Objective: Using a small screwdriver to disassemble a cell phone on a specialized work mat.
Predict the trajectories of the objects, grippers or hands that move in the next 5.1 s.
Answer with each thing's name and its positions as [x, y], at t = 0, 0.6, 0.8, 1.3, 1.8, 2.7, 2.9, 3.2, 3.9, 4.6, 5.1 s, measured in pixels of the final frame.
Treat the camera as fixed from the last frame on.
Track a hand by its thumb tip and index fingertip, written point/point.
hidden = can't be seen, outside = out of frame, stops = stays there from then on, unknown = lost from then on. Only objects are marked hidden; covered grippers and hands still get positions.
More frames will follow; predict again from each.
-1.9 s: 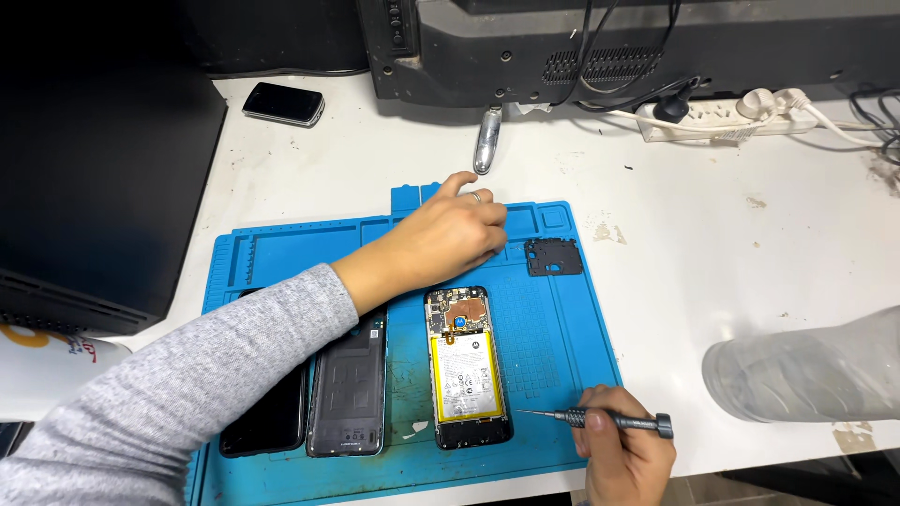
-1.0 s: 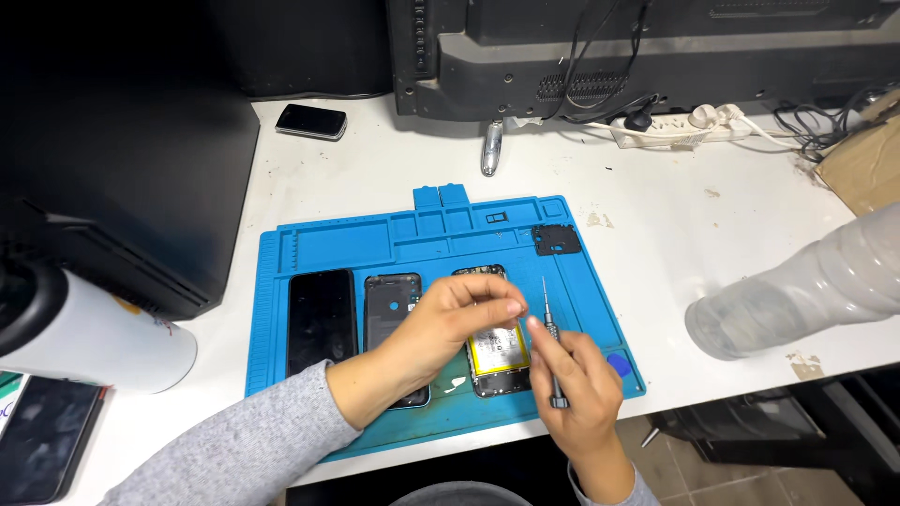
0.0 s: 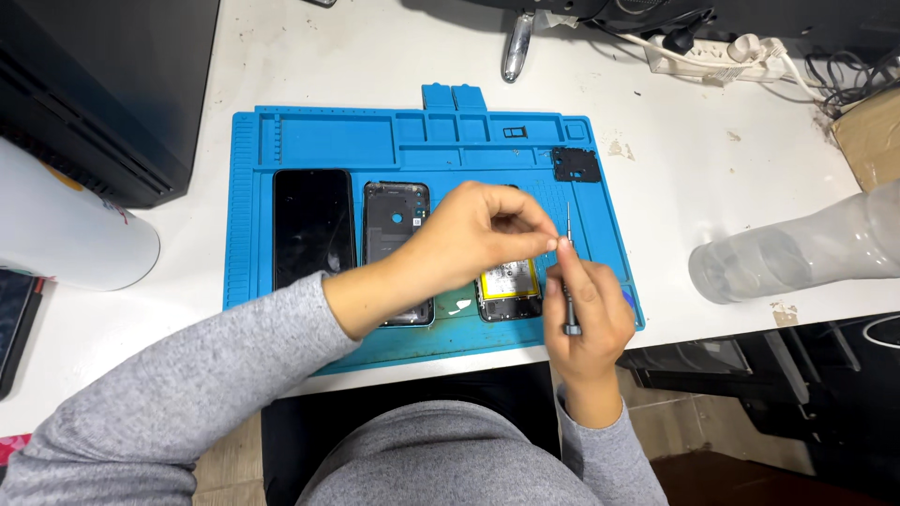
small gray metal screwdriver: [571, 274] [653, 275] [641, 274] [638, 278] [634, 286] [606, 339] [616, 335] stops
left hand: [551, 238]/[555, 235] [536, 288]/[537, 286] [534, 305]/[529, 305] [530, 309]/[526, 312] [526, 306]/[525, 311] [530, 308]/[532, 310] [532, 321]/[535, 321] [528, 313]/[532, 312] [548, 301]/[540, 291] [550, 300]/[539, 298] [543, 300]/[540, 299]
right hand: [557, 273]/[563, 239] [639, 270]/[648, 239] [634, 268]/[637, 238] [629, 272]/[628, 243] [623, 278]/[622, 250] [596, 333]/[593, 328] [607, 331]/[601, 324] stops

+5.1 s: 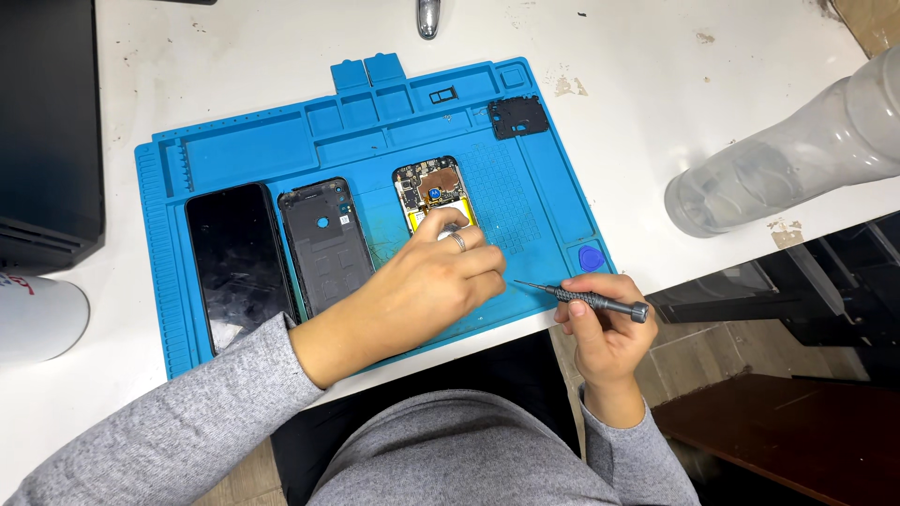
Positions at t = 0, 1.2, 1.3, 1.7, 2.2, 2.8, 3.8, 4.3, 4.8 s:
small gray metal screwdriver: [585, 298] [572, 305] [577, 302] [580, 302] [579, 303] [569, 313] stops
right hand: [573, 297]/[568, 287] [559, 303]/[554, 293] [565, 304]/[558, 292] [570, 304]/[562, 293] [570, 304]/[562, 293] [555, 312]/[547, 301] stops

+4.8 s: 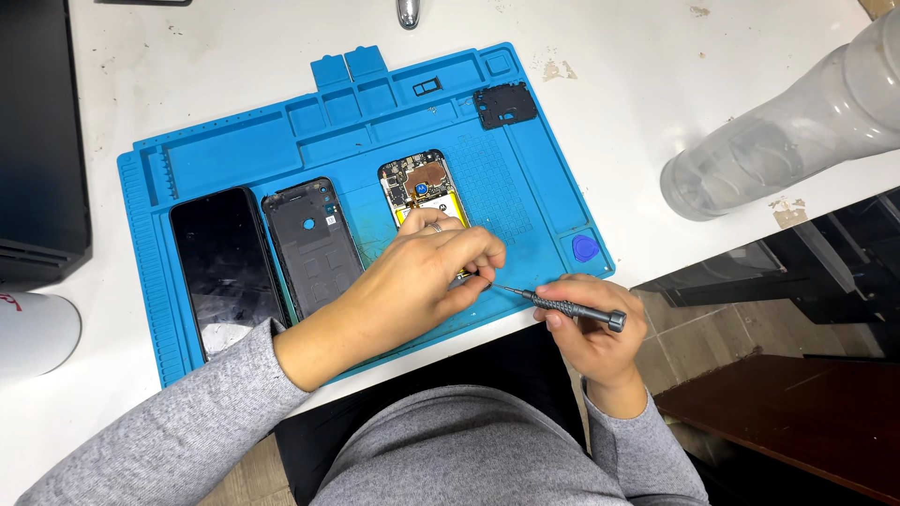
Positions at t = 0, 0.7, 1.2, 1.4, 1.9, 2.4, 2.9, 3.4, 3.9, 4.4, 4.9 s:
small gray metal screwdriver: [564, 305] [576, 300] [579, 298] [574, 299] [556, 310] [556, 309] [548, 323] [569, 301] [572, 287] [613, 258] [618, 250]
left hand: [484, 283]/[493, 273] [485, 283]/[492, 277] [479, 286]/[481, 291] [479, 288]/[479, 293] [478, 288]/[475, 292] [478, 288]/[475, 292] [481, 292]/[480, 299] [470, 301]/[475, 306] [471, 283]/[474, 289] [473, 261]/[479, 262] [488, 254]/[498, 264]
right hand: [548, 305]/[540, 294] [562, 302]/[554, 290] [569, 299]/[562, 286] [562, 297]/[555, 285] [537, 307]/[531, 296] [536, 305]/[529, 294] [525, 314]/[517, 306] [557, 304]/[548, 291] [562, 291]/[556, 277] [596, 255]/[595, 243] [603, 247]/[598, 236]

